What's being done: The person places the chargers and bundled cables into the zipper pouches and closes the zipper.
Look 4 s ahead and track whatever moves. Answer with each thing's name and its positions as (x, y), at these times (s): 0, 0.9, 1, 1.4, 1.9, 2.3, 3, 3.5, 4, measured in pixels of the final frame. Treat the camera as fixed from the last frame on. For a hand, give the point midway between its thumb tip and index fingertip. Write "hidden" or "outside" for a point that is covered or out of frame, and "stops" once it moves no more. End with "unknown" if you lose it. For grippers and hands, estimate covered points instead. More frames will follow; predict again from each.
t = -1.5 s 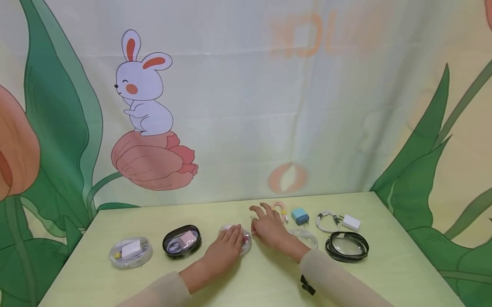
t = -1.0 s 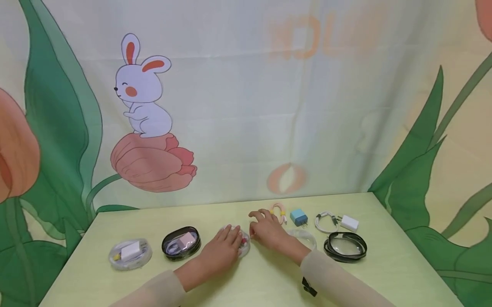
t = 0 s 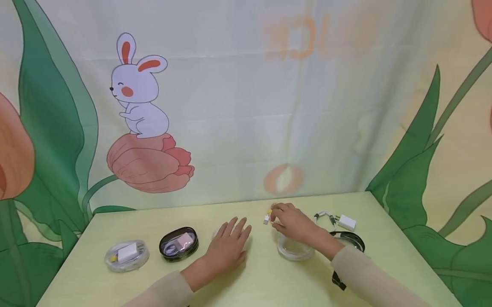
clear white-rimmed zipper pouch: (296, 246) (296, 246) (296, 246) (296, 244) (283, 250) (283, 249) (281, 250) stops
left hand: (242, 230) (272, 237) (274, 236) (274, 236) (277, 246) (284, 244) (280, 237) (280, 237) (278, 234)
right hand: (264, 216) (290, 213) (291, 213) (289, 212) (286, 211) (284, 208) (275, 200) (270, 201) (266, 204)

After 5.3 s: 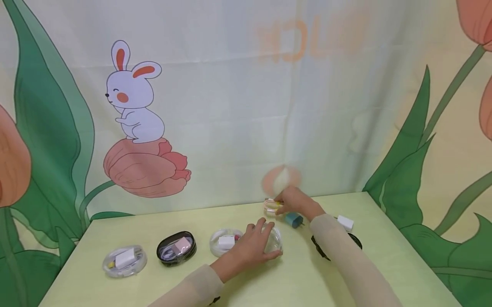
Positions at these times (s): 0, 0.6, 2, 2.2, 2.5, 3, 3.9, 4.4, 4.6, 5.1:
pink coiled cable with yellow ties: (273, 206) (281, 213) hidden hidden hidden (270, 244) stops
blue charger: (294, 219) (294, 219) (294, 219) (294, 219) (294, 219) (294, 219) (293, 218) (291, 219) (288, 223) (277, 229)
right hand: (269, 205) (275, 212) (266, 226) (265, 226) (263, 225) (264, 224) (281, 213) (279, 214) (277, 217) (268, 223)

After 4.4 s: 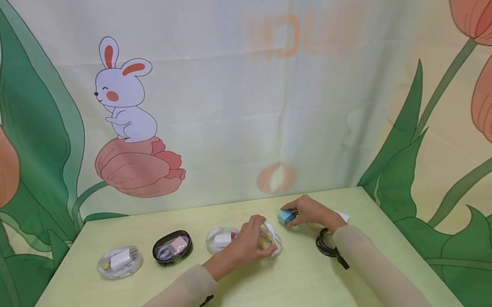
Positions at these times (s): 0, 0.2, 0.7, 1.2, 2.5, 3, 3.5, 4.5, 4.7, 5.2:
blue charger: (287, 217) (284, 220) (273, 226) (266, 234) hidden hidden hidden hidden hidden hidden
right hand: (275, 211) (273, 214) (264, 221) (259, 223) (274, 230) (271, 229) (272, 226) (273, 228) (273, 228) (270, 230)

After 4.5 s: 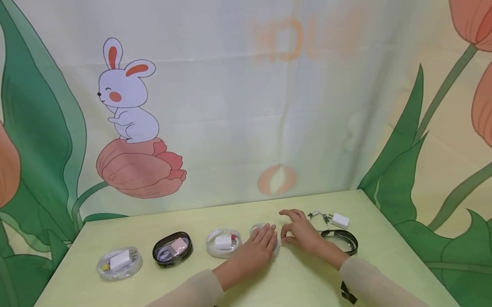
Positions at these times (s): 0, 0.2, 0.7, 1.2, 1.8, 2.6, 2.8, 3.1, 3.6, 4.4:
blue charger: hidden hidden hidden hidden hidden hidden hidden (270, 237) (267, 234) (261, 230)
left hand: (266, 233) (266, 235) (263, 225) (262, 228) (263, 227) (263, 230) (261, 228) (263, 226) (257, 227) (297, 236)
right hand: (273, 230) (273, 230) (270, 232) (271, 229) (274, 228) (273, 229) (271, 233) (271, 231) (285, 219) (311, 212)

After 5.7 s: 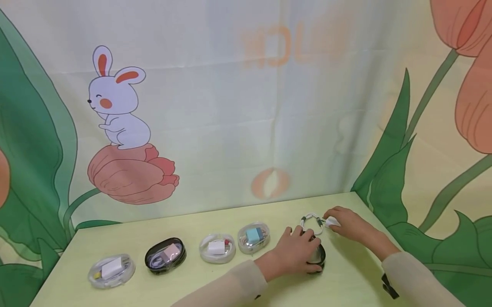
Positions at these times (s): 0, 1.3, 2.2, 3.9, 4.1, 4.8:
clear black-rimmed zipper pouch: (311, 254) (303, 242) stops
left hand: (306, 245) (300, 232) stops
right hand: (312, 216) (293, 212) (292, 214) (292, 229) (292, 230) (299, 234)

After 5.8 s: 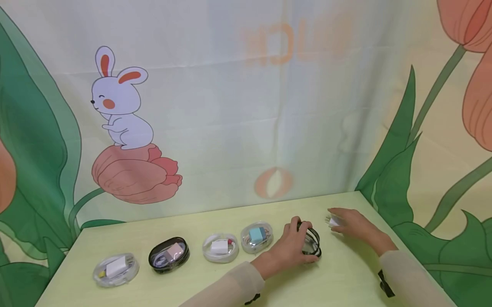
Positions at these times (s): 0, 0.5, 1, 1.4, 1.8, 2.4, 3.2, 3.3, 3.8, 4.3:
white charger: (337, 222) (335, 223) (322, 227) (311, 237) (310, 241) (310, 244) hidden hidden hidden hidden
right hand: (315, 213) (319, 215) (307, 219) (300, 229) (299, 232) (303, 231) (312, 234) (312, 236) (303, 238) (307, 234)

